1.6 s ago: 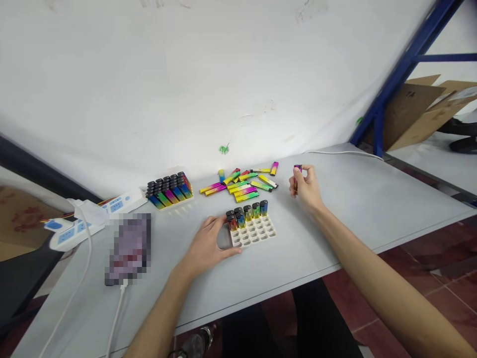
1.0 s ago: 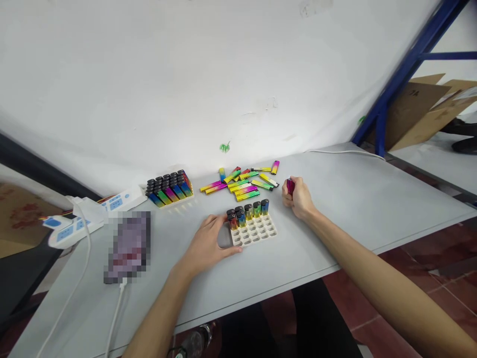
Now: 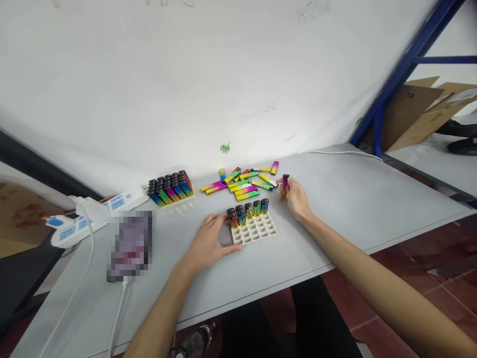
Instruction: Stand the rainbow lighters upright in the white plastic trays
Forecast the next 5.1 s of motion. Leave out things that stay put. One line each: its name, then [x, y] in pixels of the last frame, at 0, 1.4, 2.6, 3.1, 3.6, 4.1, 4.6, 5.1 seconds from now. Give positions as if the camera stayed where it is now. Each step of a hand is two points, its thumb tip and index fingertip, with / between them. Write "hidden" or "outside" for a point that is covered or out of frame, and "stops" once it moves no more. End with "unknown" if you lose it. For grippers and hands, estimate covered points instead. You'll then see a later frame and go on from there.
magenta-yellow lighter: [285, 184] [250, 217] stops
magenta-yellow lighter: [274, 168] [274, 168] [278, 171] [288, 175] [286, 184] [291, 190] stops
right hand: [289, 176]/[278, 186] [245, 218]/[254, 215] [277, 176]/[280, 175] [289, 181]/[288, 178] [281, 186]/[277, 181] [289, 180]/[291, 194] [287, 178]/[289, 194] [288, 177]/[286, 193]

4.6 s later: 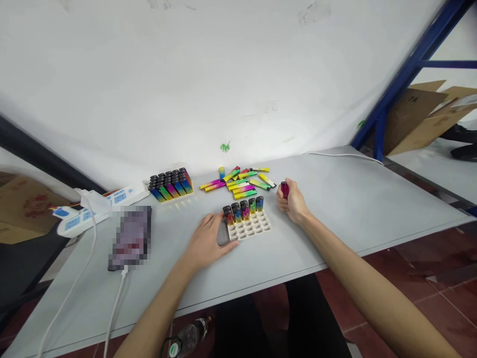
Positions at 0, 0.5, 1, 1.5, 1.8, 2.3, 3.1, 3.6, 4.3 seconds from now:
magenta-yellow lighter: [285, 190] [284, 189] [279, 196] [254, 209] stops
magenta-yellow lighter: [215, 186] [215, 186] [215, 186] [215, 186] [215, 186] [215, 186] [214, 190] [261, 165] [289, 192]
right hand: [285, 179]/[285, 195] [286, 178]/[283, 193] [278, 196]/[276, 194] [255, 214]/[255, 208] [254, 211]/[261, 216] [236, 176]/[240, 180] [218, 193]/[216, 189] [257, 160]/[255, 169] [290, 180]/[291, 200]

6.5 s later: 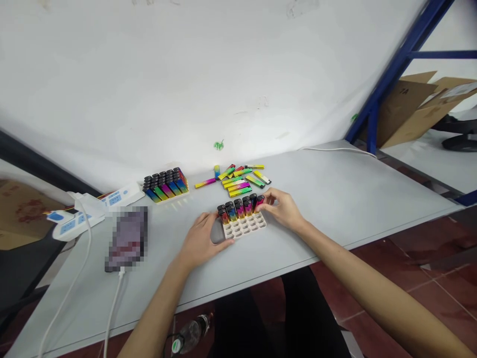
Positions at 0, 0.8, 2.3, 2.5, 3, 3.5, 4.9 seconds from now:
silver-yellow lighter: [262, 176] [269, 179] [283, 189] [282, 188] [264, 202] [227, 225] [226, 221]
right hand: [256, 205]/[264, 203] [274, 188]/[275, 184] [281, 180]/[284, 194] [282, 178]/[280, 193] [259, 203]/[263, 204] [226, 226]/[226, 218] [267, 186]/[267, 175]

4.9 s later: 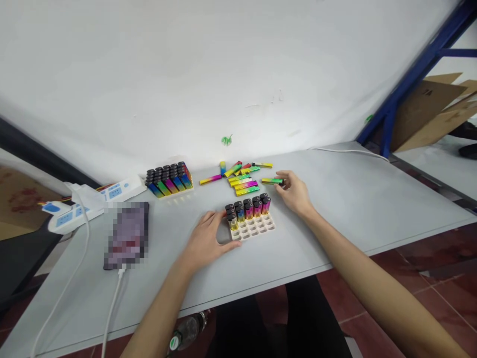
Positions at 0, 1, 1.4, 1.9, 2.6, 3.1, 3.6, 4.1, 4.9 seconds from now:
green-yellow lighter: [273, 181] [286, 182] [289, 184] [287, 186] [279, 194] [254, 217] [243, 219] stops
gold-yellow lighter: [263, 165] [263, 165] [263, 165] [263, 165] [263, 165] [263, 165] [263, 165] [263, 165] [275, 173]
right hand: [276, 185]/[276, 174] [287, 169]/[281, 185] [288, 174]/[290, 188] [286, 174]/[288, 189] [278, 185]/[274, 190] [256, 217]/[256, 210] [246, 220]/[246, 216] [247, 205]/[263, 220] [276, 174]/[278, 173]

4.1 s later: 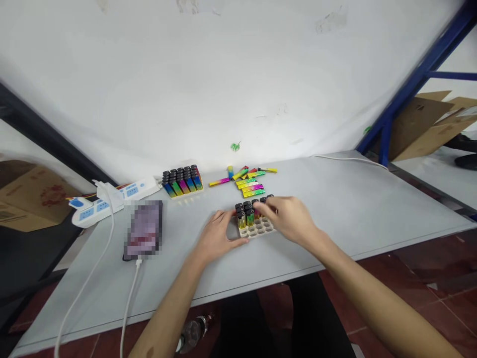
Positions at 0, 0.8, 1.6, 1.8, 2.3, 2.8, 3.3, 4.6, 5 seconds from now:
gold-yellow lighter: [268, 170] [280, 177] [279, 187] [286, 186] [291, 190] [291, 190] [289, 189] [258, 213] [258, 216]
right hand: [257, 203]/[270, 218] [281, 178]/[283, 177] [282, 183]/[280, 179] [285, 179]/[282, 180] [290, 177]/[291, 194] [290, 178]/[291, 194] [292, 177]/[285, 191] [256, 218]/[258, 216] [255, 211]/[274, 221]

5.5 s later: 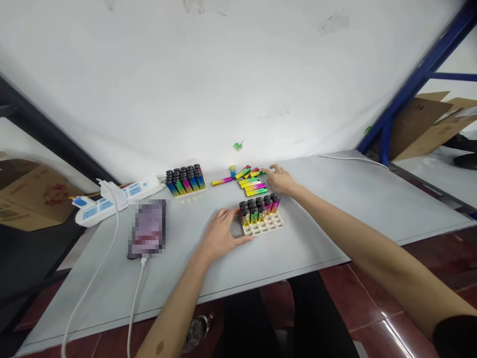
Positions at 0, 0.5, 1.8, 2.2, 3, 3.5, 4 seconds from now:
green-yellow lighter: [260, 172] [293, 177] [297, 187] [288, 185] [275, 208] [269, 211] [269, 211]
right hand: [270, 178]/[264, 169] [290, 173]/[293, 176] [297, 176]/[299, 191] [291, 179]/[286, 185] [279, 211]/[285, 203] [273, 214]/[276, 211] [271, 170]/[277, 186]

